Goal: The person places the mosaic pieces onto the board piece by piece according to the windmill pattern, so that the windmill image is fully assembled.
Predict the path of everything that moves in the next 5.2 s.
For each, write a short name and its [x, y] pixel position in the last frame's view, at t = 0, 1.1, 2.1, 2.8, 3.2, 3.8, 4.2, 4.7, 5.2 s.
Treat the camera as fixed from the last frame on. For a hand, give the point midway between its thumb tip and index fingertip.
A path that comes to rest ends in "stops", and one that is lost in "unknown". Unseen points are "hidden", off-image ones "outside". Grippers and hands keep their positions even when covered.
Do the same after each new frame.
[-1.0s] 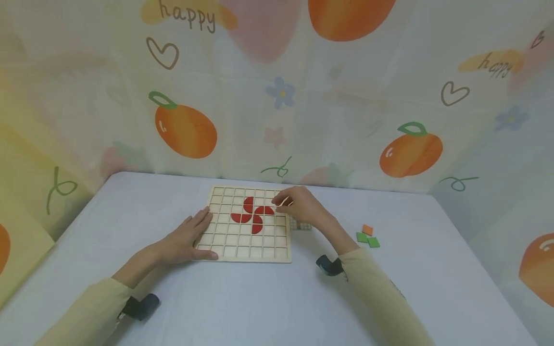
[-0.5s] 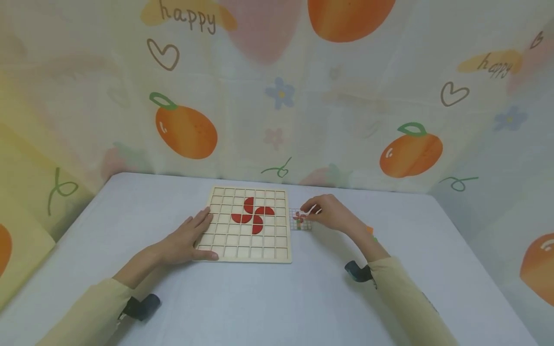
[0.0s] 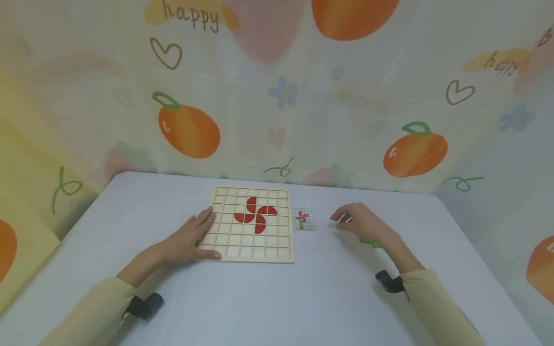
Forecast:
green square tile: [364, 239] [365, 237] [345, 232] [325, 226] [313, 223] [291, 222] [273, 225] [256, 228] [249, 228]
right hand: [329, 223] [359, 238] [339, 229] [320, 222] [308, 220] [285, 218] [268, 223] [250, 225] [244, 225]

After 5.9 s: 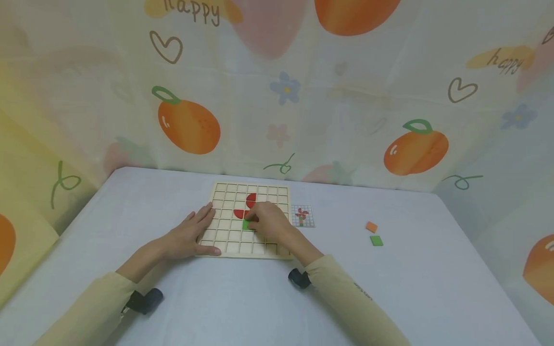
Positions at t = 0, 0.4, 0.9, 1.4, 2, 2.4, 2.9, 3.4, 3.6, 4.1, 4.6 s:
orange square tile: [371, 227] [371, 227] [371, 227] [371, 227] [371, 227] [371, 226] [371, 226] [371, 226] [367, 225] [346, 220] [324, 217]
right hand: [241, 223] [240, 225] [256, 219] [286, 217] [327, 217] [343, 222] [362, 222] [364, 224] [362, 222] [342, 216] [318, 213]

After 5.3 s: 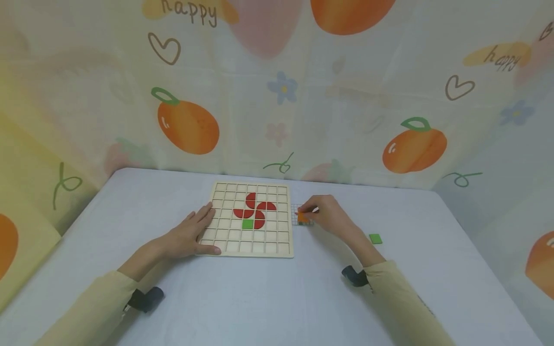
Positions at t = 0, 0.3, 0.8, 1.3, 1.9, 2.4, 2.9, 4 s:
orange square tile: [303, 217] [291, 217] [269, 223] [257, 230] [247, 235] stops
right hand: [296, 214] [284, 214] [263, 219] [249, 226] [241, 231] [239, 232] [242, 229] [311, 216]

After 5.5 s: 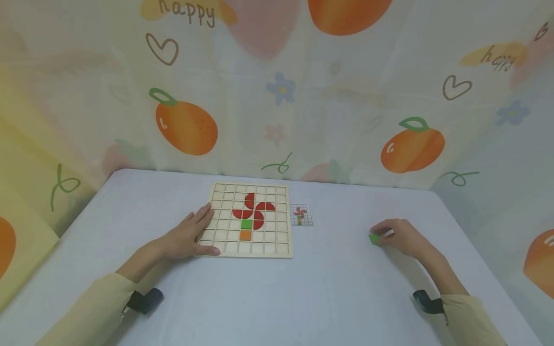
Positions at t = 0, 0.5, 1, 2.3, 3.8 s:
green square tile: [375, 238] [370, 239] [360, 236] [316, 231] [249, 243]
right hand: [368, 238] [365, 234] [355, 232] [311, 228] [244, 239]

